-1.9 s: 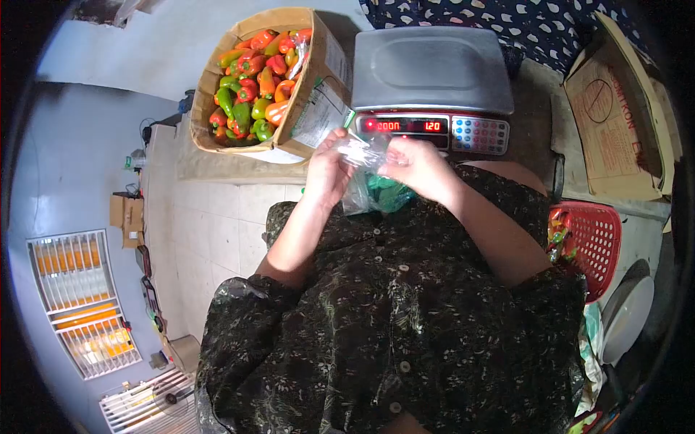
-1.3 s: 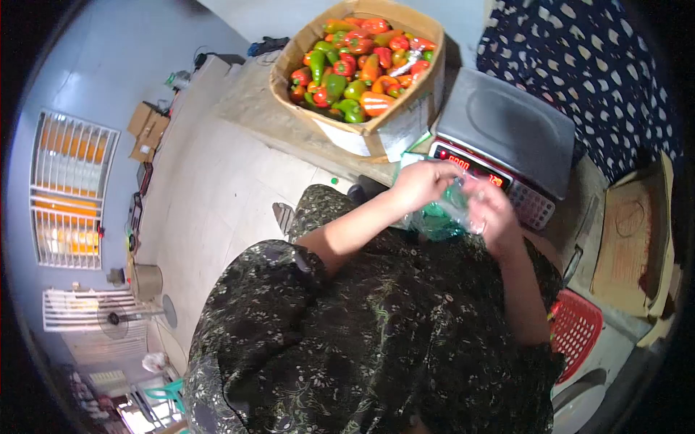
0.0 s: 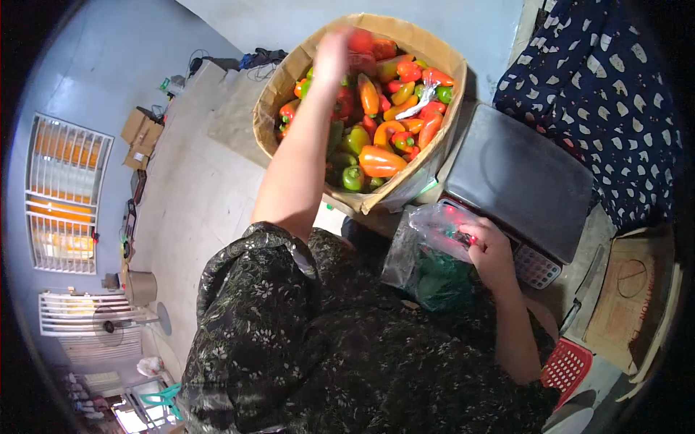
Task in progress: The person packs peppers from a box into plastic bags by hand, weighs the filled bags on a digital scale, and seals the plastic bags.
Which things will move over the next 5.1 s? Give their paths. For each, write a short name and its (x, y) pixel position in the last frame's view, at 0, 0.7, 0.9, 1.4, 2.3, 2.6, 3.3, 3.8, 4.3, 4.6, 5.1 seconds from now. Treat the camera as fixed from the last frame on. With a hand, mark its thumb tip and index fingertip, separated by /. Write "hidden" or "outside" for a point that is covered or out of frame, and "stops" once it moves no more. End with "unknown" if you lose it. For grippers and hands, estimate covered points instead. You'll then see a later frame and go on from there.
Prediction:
clear plastic bag: (440, 230) (432, 233) (427, 234) (435, 233) (443, 224) (460, 219) (462, 211) (500, 190) (501, 184) (494, 174) (497, 187)
plump red pepper: hidden hidden hidden hidden hidden hidden hidden (463, 229) (481, 212) (490, 203) (503, 189)
tapered orange-red pepper: hidden hidden hidden hidden hidden hidden hidden (497, 226) (512, 167) (498, 146) (505, 164)
left hand: (355, 38)/(354, 41) (383, 86)/(384, 85) (397, 99)/(393, 95) (409, 96)/(404, 88) (435, 82)/(436, 70) (421, 60)/(419, 59) (421, 59)/(417, 60) (503, 207)/(502, 216) (501, 153)/(510, 166) (504, 155)/(497, 148) (509, 199)/(506, 175)
right hand: (477, 247)/(464, 228) (467, 248)/(457, 227) (465, 252)/(453, 230) (469, 245)/(460, 225) (479, 246)/(465, 220) (496, 245)/(486, 219) (500, 238)/(491, 214) (510, 226)/(525, 194) (494, 235)/(499, 207) (479, 235)/(488, 204) (475, 237)/(481, 206)

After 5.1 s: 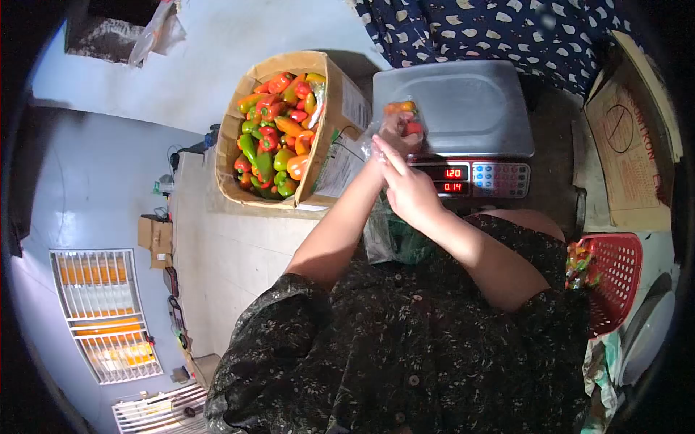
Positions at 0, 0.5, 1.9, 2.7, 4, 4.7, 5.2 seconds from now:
clear plastic bag: (395, 130) (403, 135) (403, 125) (395, 119) (399, 133) (396, 150) (401, 155)
plump red pepper: (414, 129) (428, 136) hidden (408, 104) (423, 103) (436, 131) (444, 124)
tapered orange-red pepper: (402, 109) (420, 109) (422, 97) (409, 83) (417, 82) (407, 108) (415, 109)
left hand: (423, 133)/(411, 116) (422, 121)/(402, 102) (416, 111)/(411, 98) (412, 112)/(400, 99) (416, 95)/(408, 80) (432, 138)/(434, 125) (450, 133)/(439, 117)
right hand: (392, 180)/(378, 153) (381, 202)/(360, 170) (382, 194)/(364, 162) (386, 188)/(368, 154) (365, 218)/(345, 197) (367, 227)/(342, 204) (359, 234)/(339, 213)

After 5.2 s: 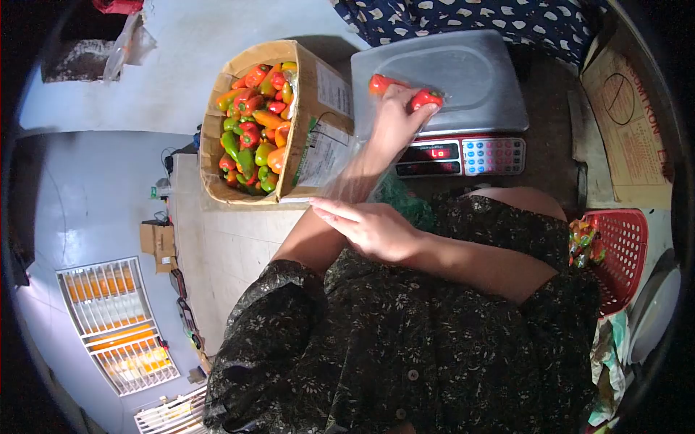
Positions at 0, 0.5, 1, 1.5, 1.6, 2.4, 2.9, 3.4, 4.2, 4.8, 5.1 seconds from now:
clear plastic bag: (380, 139) (383, 124) (349, 138) (348, 143) (350, 141) (340, 145) (348, 134) (367, 124) (376, 122) (395, 125) (388, 126)
tapered orange-red pepper: (384, 86) (384, 86) (384, 86) (384, 86) (384, 86) (384, 86) (384, 86) (384, 86) (384, 86) (406, 99) (406, 92)
slender orange pepper: (267, 118) (267, 118) (267, 118) (254, 104) (251, 101) (217, 148) stops
yellow-green pepper: hidden hidden hidden hidden hidden hidden hidden hidden (354, 177) (397, 136) (410, 98)
left hand: (433, 110)/(420, 94) (406, 133)/(405, 91) (219, 131)/(226, 123) (279, 109)/(268, 109) (233, 102)/(238, 101) (276, 117)/(277, 101) (289, 94)/(286, 97) (285, 94)/(279, 92) (350, 159)/(369, 150) (391, 166)/(389, 134) (406, 116)/(401, 91)
right hand: (341, 226)/(317, 207) (357, 207)/(327, 180) (366, 199)/(327, 174) (369, 194)/(327, 172) (370, 194)/(330, 172) (363, 185)/(333, 158) (369, 188)/(329, 160) (369, 198)/(332, 168) (374, 185)/(329, 154) (376, 173)/(352, 130) (360, 201)/(328, 172)

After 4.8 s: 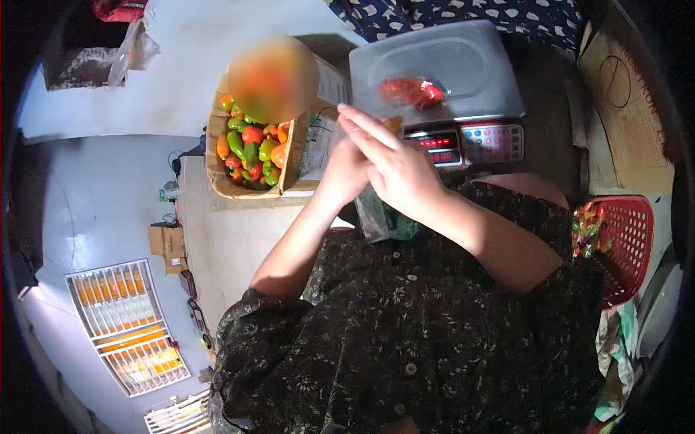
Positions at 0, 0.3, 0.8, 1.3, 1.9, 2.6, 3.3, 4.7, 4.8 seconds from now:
clear plastic bag: (389, 114) (384, 115) (380, 111) (378, 115) (336, 148) (347, 137) (377, 132) (384, 129) (384, 125)
tapered orange-red pepper: (399, 89) (397, 82) (392, 63) (392, 63) (337, 107) (352, 98) hidden (397, 85) (391, 74)
yellow-green pepper: (392, 125) (405, 90) (414, 82) (403, 77) (207, 131) hidden hidden hidden hidden
green pepper: (251, 154) (251, 154) (251, 154) (251, 154) (251, 154) (285, 174) (378, 104) (408, 98) (408, 94)
left hand: (388, 154)/(385, 124) (402, 107)/(395, 82) (403, 94)/(406, 74) (404, 92)/(388, 72) (216, 141)/(205, 134) (263, 179)/(288, 157) (366, 84)/(384, 82) (406, 111)/(405, 82) (402, 107)/(399, 81)
right hand: (371, 160)/(345, 119) (357, 187)/(324, 160) (360, 183)/(330, 160) (359, 200)/(326, 179) (381, 159)/(338, 123) (383, 156)/(341, 116) (352, 212)/(318, 184) (362, 216)/(323, 190) (362, 216)/(322, 190)

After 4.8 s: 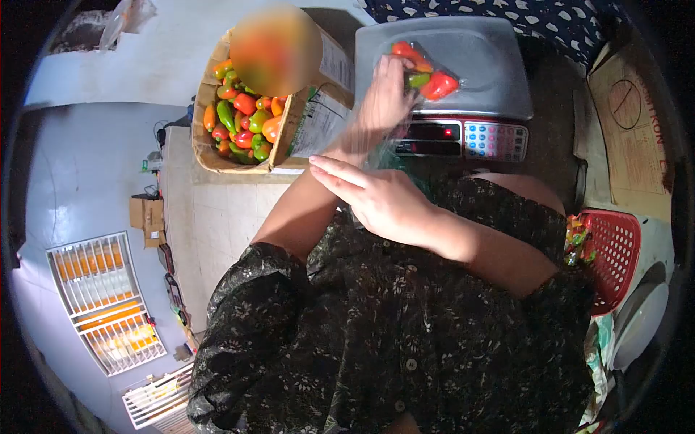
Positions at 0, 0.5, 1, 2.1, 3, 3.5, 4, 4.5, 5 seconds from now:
clear plastic bag: (389, 109) (390, 93) (394, 84) (400, 71) (400, 71) (400, 71) (397, 64) (325, 90) (235, 188)
plump red pepper: (439, 86) (437, 71) (453, 75) (453, 68) (453, 68) (453, 68) (453, 68) (387, 120) (343, 186)
tapered orange-red pepper: (410, 55) (432, 42) (432, 42) (432, 42) (432, 42) (432, 42) (432, 42) (327, 132) (289, 227)
green pepper: (418, 79) (417, 70) (438, 65) (441, 51) (441, 51) (441, 51) (441, 51) (397, 96) (319, 188)
left hand: (409, 92)/(410, 64) (403, 86)/(412, 64) (418, 77)/(432, 62) (196, 118)/(191, 111) (389, 209)/(398, 202) (345, 223)/(351, 213) (357, 83)/(339, 71) (277, 62)/(286, 58) (151, 185)/(160, 172)
right hand: (359, 202)/(320, 170) (372, 166)/(337, 138) (457, 75)/(458, 59) (353, 269)/(362, 259) (522, 159)/(526, 148) (521, 154)/(526, 142) (487, 128)/(493, 116) (515, 115)/(507, 113) (523, 113)/(513, 110)

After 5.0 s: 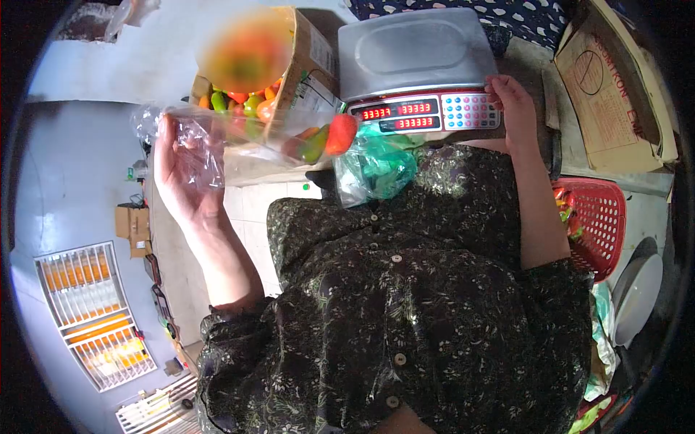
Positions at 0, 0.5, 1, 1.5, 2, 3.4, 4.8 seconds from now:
clear plastic bag: (239, 139) (243, 133) (247, 141) (256, 144) (255, 140) (265, 141) (267, 143)
plump red pepper: (341, 133) (330, 160) (331, 171) (354, 151) (345, 163) (354, 164) (357, 163)
tapered orange-red pepper: (299, 144) (336, 107) (337, 119) (327, 121) (338, 115) (345, 118) (346, 120)
green pepper: (316, 144) (323, 133) (325, 145) (328, 141) (330, 141) (338, 143) (340, 144)
left hand: (160, 128)/(171, 114) (166, 123)/(179, 101) (167, 132)/(179, 111) (176, 127)/(187, 108) (176, 130)/(189, 109) (189, 127)/(201, 105) (195, 123)/(208, 102)

